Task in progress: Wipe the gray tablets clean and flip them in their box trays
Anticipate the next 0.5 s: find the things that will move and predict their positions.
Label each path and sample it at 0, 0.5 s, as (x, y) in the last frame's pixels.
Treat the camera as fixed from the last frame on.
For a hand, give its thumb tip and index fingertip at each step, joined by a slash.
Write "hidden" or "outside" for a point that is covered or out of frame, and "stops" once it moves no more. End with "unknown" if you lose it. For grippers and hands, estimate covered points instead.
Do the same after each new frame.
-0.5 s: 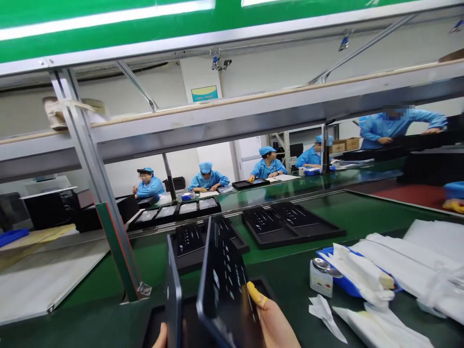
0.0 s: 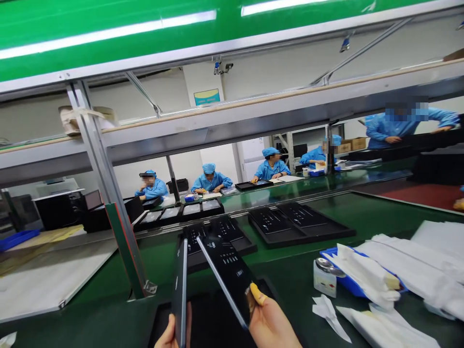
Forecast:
gray tablet: (181, 290) (164, 330)
gray tablet: (262, 297) (295, 311)
left hand: (172, 316)/(178, 304) (139, 323)/(142, 323)

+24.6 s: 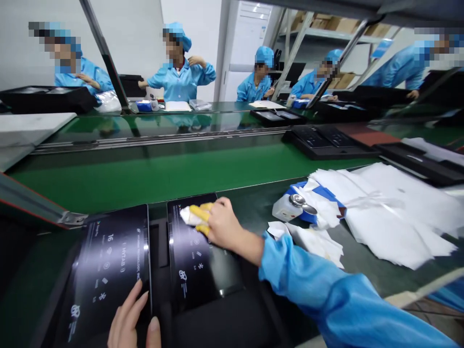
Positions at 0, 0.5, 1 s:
white wiping cloth: (191, 216) (219, 246) (218, 284)
right hand: (197, 226)/(192, 209) (224, 264)/(219, 241) (230, 297)/(215, 274)

